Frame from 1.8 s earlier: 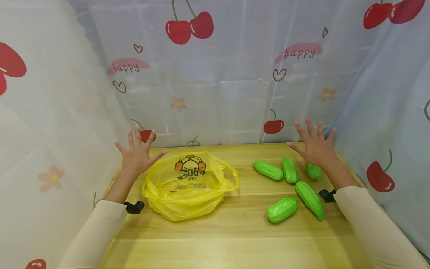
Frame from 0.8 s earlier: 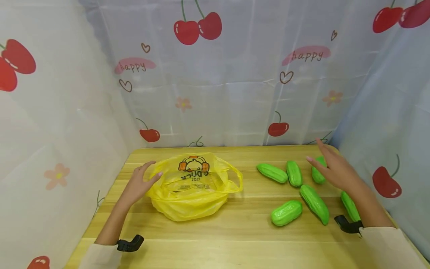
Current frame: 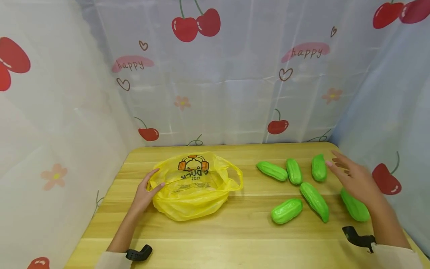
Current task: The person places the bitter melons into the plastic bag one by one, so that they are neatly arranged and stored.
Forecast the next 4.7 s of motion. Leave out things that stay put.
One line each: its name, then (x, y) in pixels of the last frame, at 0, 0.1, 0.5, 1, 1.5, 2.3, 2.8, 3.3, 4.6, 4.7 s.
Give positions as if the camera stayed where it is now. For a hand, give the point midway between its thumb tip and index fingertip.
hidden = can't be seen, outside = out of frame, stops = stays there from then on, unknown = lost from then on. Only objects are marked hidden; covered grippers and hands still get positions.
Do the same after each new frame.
green bitter melon: (355, 205) (355, 205) (355, 205) (355, 205) (355, 205) (350, 201) (346, 192) (338, 189) (303, 180) (301, 180)
right hand: (331, 158) (334, 160) (350, 171) (356, 185) (350, 193) (351, 192) (350, 185) (340, 181) (307, 173) (306, 172)

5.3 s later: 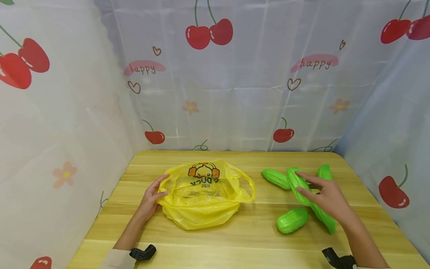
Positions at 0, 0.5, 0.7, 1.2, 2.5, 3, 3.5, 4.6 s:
green bitter melon: (300, 187) (283, 183) (276, 183) (260, 181) (220, 181) (207, 182) (197, 182) (187, 185)
right hand: (298, 180) (282, 177) (275, 176) (258, 176) (222, 175) (209, 177) (197, 178) (186, 180)

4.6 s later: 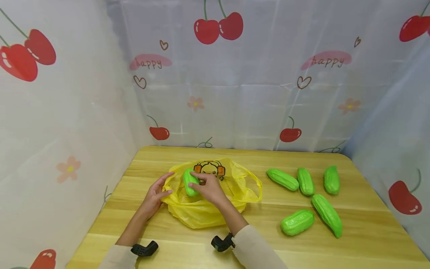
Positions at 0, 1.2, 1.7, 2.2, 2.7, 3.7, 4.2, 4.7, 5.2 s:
green bitter melon: (191, 183) (186, 191) stops
right hand: (191, 178) (189, 185) (187, 190) (190, 185) (192, 178) (220, 171) (249, 170) (276, 164) (301, 157)

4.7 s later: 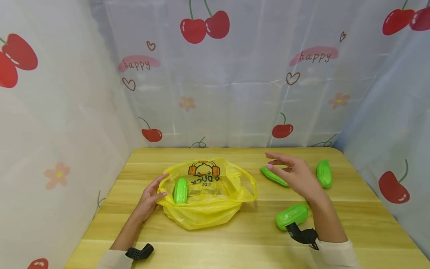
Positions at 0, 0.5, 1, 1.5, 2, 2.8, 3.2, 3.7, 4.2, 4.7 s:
right hand: (268, 160) (292, 153) (310, 151) (320, 153) (327, 155) (331, 157) (333, 161) (330, 164) (329, 167) (327, 167)

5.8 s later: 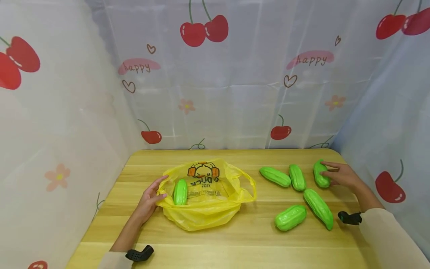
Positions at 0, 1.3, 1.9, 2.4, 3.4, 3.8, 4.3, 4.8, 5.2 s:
green bitter melon with pointed tip: (321, 174) (331, 161) (319, 158) (307, 159) (271, 165) (260, 168) (245, 170) (230, 174) (218, 175)
right hand: (322, 168) (332, 154) (322, 152) (309, 153) (273, 160) (262, 163) (247, 165) (231, 169) (219, 170)

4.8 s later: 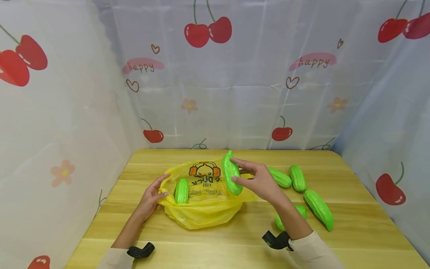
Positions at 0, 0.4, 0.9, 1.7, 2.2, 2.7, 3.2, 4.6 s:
green bitter melon with pointed tip: (232, 173) (220, 174) (209, 175) (198, 178) (196, 181) (196, 183) (197, 184) (194, 191)
right hand: (233, 168) (221, 169) (210, 170) (199, 173) (197, 176) (197, 179) (198, 180) (197, 190)

